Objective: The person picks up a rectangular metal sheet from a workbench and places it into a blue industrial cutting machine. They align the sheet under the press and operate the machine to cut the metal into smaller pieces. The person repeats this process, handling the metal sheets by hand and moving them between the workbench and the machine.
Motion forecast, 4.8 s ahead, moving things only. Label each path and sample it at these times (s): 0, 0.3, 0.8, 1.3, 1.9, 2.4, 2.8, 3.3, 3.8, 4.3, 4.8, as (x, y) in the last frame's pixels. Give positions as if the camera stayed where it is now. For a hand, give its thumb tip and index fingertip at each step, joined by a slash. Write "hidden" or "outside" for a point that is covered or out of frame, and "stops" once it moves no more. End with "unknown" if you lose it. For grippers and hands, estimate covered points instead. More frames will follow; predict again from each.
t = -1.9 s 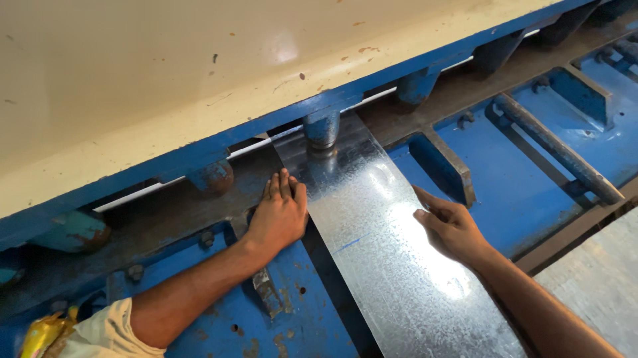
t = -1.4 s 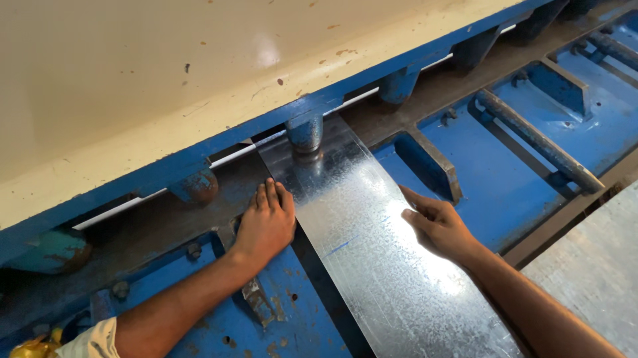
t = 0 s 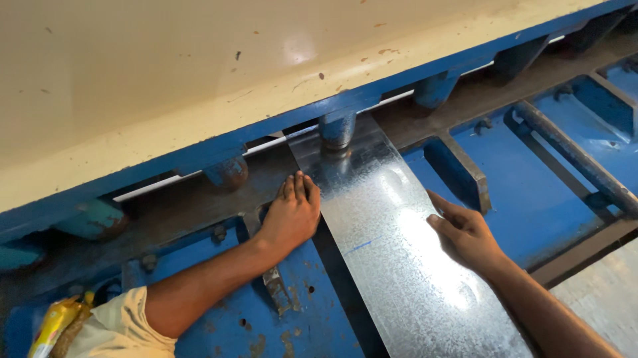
shiny galvanized metal sheet: (406, 251) (406, 250) (406, 255) (403, 253) (406, 251) (403, 252) (405, 253) (403, 251) (404, 251) (403, 253) (396, 239)
left hand: (311, 201)/(305, 177) (310, 200)/(305, 177) (312, 198)/(306, 174) (310, 197)/(306, 173) (312, 200)/(305, 174) (309, 195)/(305, 174) (314, 217)/(319, 198) (300, 224)/(318, 198) (304, 223)/(314, 199) (310, 228)/(315, 198) (322, 227)/(336, 186)
right hand: (432, 219)/(430, 195) (433, 220)/(430, 194) (434, 218)/(428, 193) (431, 217)/(427, 192) (433, 218)/(429, 192) (432, 218)/(426, 193) (433, 219)/(426, 194) (432, 217)/(431, 194) (431, 219)/(426, 194) (431, 223)/(430, 196) (441, 232)/(448, 239)

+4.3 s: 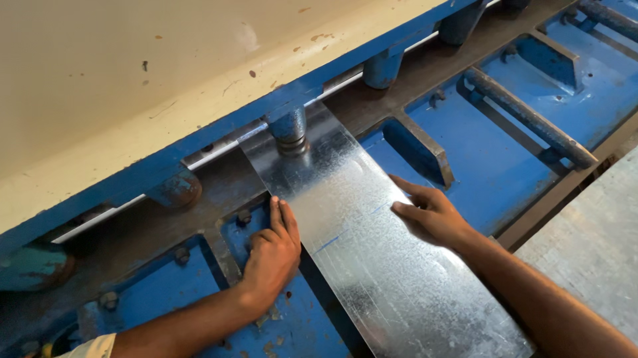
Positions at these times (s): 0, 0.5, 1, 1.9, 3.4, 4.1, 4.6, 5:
shiny galvanized metal sheet: (373, 241) (364, 228) (327, 186) (319, 172) stops
left hand: (277, 233)/(276, 201) (288, 230)/(293, 186) (300, 251)/(313, 218) (289, 216)/(282, 178) (290, 215)/(280, 176) (291, 215)/(280, 176) (294, 216)/(280, 178) (298, 217)/(281, 179)
right hand: (396, 207)/(393, 179) (409, 213)/(416, 218) (391, 229)/(381, 162) (390, 210)/(381, 164) (383, 216)/(386, 172) stops

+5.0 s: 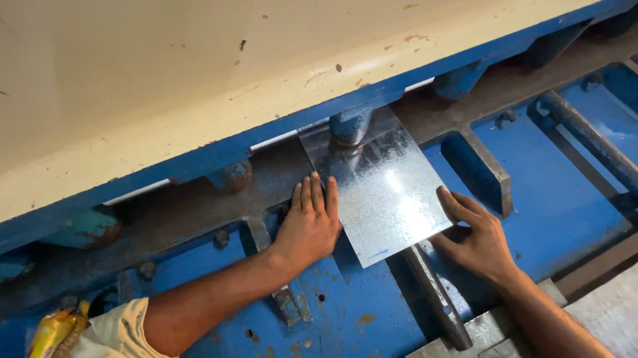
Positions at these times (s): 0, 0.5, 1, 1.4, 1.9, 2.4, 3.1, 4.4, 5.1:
shiny galvanized metal sheet: (371, 179) (370, 177) (370, 178) (370, 179) (370, 179) (368, 179) (448, 216) (442, 226) (431, 226)
left hand: (338, 220)/(328, 179) (325, 212)/(326, 180) (324, 216)/(328, 184) (323, 215)/(328, 185) (324, 215)/(325, 185) (336, 229)/(333, 194) (345, 218)/(337, 195) (380, 281)/(383, 271) (374, 266)/(380, 252)
right hand: (430, 238)/(440, 187) (430, 234)/(439, 189) (432, 234)/(438, 187) (432, 235)/(440, 188) (429, 234)/(439, 185) (451, 221)/(440, 185) (554, 257)/(557, 221) (557, 272)/(544, 241) (542, 272)/(524, 244)

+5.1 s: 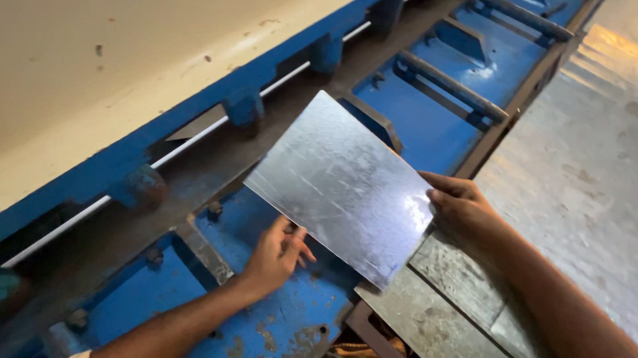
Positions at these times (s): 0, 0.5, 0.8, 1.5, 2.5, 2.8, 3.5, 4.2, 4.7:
shiny galvanized metal sheet: (342, 186) (335, 198) (322, 195) (407, 195) (347, 174) (338, 176) (326, 161) (310, 186) (302, 184)
left hand: (305, 234)/(308, 222) (286, 216)/(277, 200) (295, 220)/(289, 204) (268, 194)/(267, 175) (297, 239)/(316, 208) (295, 238)/(307, 219) (298, 242)/(306, 226) (286, 236)/(280, 228) (265, 231)/(256, 219)
right hand: (428, 193)/(414, 178) (423, 194)/(413, 170) (406, 198)/(396, 174) (478, 163)/(460, 166) (423, 215)/(393, 157) (399, 219)/(377, 170) (386, 204)/(356, 184) (367, 231)/(345, 195) (374, 205)/(362, 180)

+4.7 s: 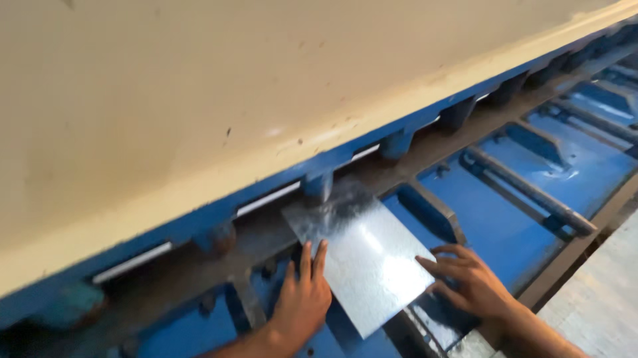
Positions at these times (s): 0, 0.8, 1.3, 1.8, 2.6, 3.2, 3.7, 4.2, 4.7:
shiny galvanized metal sheet: (359, 251) (347, 238) stops
left hand: (316, 292)/(309, 278) (320, 276)/(323, 257) (325, 289)/(304, 246) (323, 292)/(304, 242) (327, 291)/(307, 240) (326, 290)/(306, 240) (330, 291)/(307, 244) stops
right hand: (432, 286)/(421, 257) (409, 273)/(409, 250) (417, 273)/(409, 250) (413, 274)/(407, 248) (412, 268)/(405, 243) stops

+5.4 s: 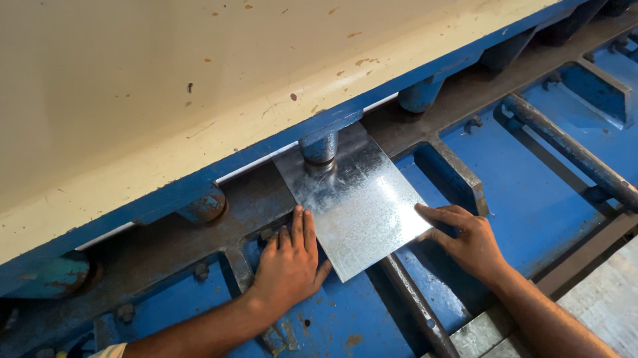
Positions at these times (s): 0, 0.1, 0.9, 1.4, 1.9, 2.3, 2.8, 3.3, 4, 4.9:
shiny galvanized metal sheet: (350, 199) (350, 198) (347, 198) (340, 203) (326, 213) (323, 210) (315, 195) (299, 196) (284, 177) hidden
left hand: (329, 262)/(303, 214) (328, 262)/(302, 213) (333, 267)/(305, 215) (349, 301)/(302, 226) (357, 301)/(295, 245) (368, 256)/(327, 221) (361, 262)/(306, 218) (329, 263)/(293, 222) (289, 236)/(273, 236) unknown
right hand: (426, 236)/(419, 210) (426, 235)/(419, 210) (422, 235)/(416, 208) (415, 232)/(424, 186) (418, 218)/(423, 186) (419, 218)/(422, 190) (421, 221)/(421, 193) (419, 224)/(420, 196) (417, 227)/(418, 201) outside

